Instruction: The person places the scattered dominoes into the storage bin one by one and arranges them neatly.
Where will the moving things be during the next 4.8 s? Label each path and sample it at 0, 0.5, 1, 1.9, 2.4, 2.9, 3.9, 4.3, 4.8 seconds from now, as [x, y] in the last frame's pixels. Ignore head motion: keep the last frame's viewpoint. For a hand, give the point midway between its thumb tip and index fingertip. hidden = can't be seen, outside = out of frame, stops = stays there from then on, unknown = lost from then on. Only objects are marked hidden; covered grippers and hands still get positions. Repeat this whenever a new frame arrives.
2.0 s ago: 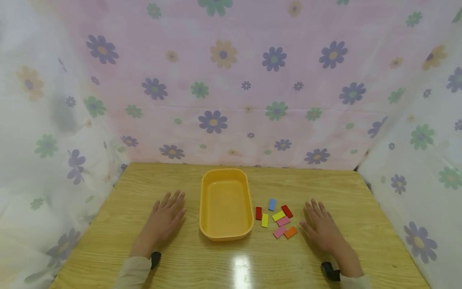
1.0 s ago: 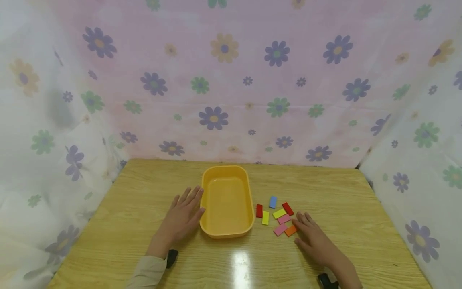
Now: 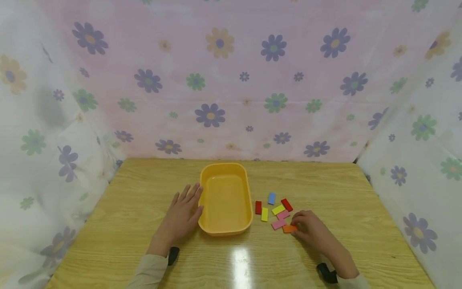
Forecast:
orange domino: [290, 229] [290, 232] [291, 234] [285, 239] [271, 240] [264, 239] [250, 216] [242, 202] [231, 182]
right hand: [286, 230] [286, 234] [287, 237] [281, 240] [271, 241] [264, 235] [251, 212] [243, 198] [232, 178]

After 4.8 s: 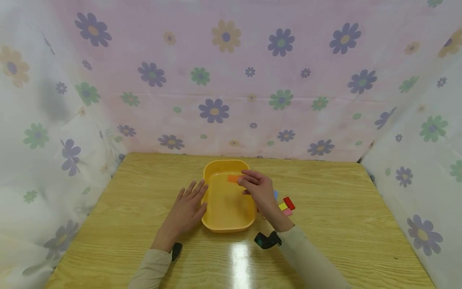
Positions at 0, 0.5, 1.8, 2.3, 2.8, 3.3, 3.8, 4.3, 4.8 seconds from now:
orange domino: [235, 179] [224, 164] [219, 180] stops
right hand: [235, 175] [223, 162] [219, 176] [220, 178] [225, 176] [231, 166] [253, 174] [276, 186] [288, 193]

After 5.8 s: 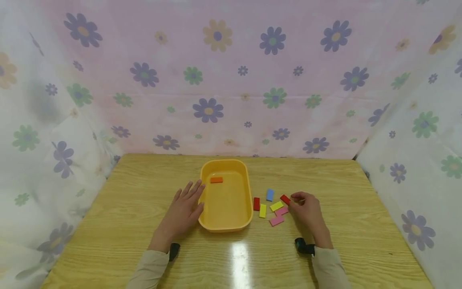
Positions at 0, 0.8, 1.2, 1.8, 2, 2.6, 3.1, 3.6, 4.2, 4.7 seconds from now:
red domino: [287, 200] [287, 200] [288, 201] [287, 200] [287, 199] [281, 203] [270, 208] [257, 202] [238, 174] [220, 170]
right hand: [286, 201] [284, 203] [284, 203] [284, 201] [283, 201] [279, 204] [272, 206] [259, 198] [240, 171] [220, 166]

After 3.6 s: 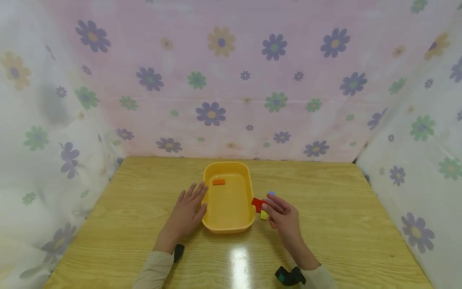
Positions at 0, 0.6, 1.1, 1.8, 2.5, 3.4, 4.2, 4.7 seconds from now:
red domino: [258, 203] [240, 176] [222, 172] [220, 191] [219, 187] stops
right hand: [261, 200] [242, 173] [222, 168] [220, 185] [221, 183] [224, 178] [255, 161] [276, 179]

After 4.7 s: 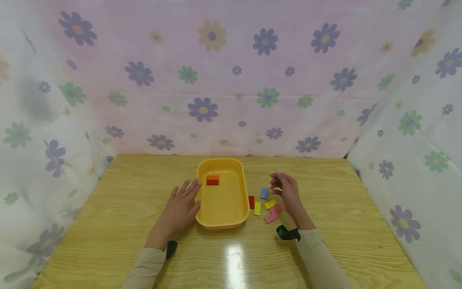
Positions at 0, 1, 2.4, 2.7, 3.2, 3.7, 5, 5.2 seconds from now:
pink domino: [271, 218] [271, 218] [269, 218] [269, 222] [269, 220] [262, 223] [243, 214] [238, 208]
right hand: [269, 175] [273, 213] [264, 221] [264, 223] [264, 221] [259, 223] [243, 209] [238, 204]

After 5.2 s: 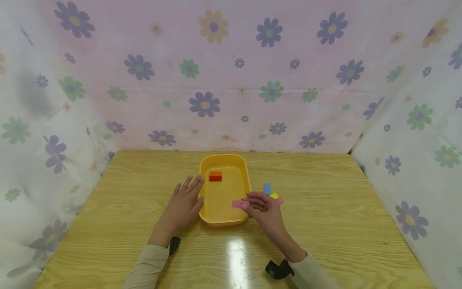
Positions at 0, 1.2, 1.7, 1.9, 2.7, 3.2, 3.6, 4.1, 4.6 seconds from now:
pink domino: [240, 205] [219, 163] [216, 186] stops
right hand: [241, 201] [215, 159] [215, 180] [216, 180] [216, 177] [218, 176] [219, 164] [231, 161] [259, 181]

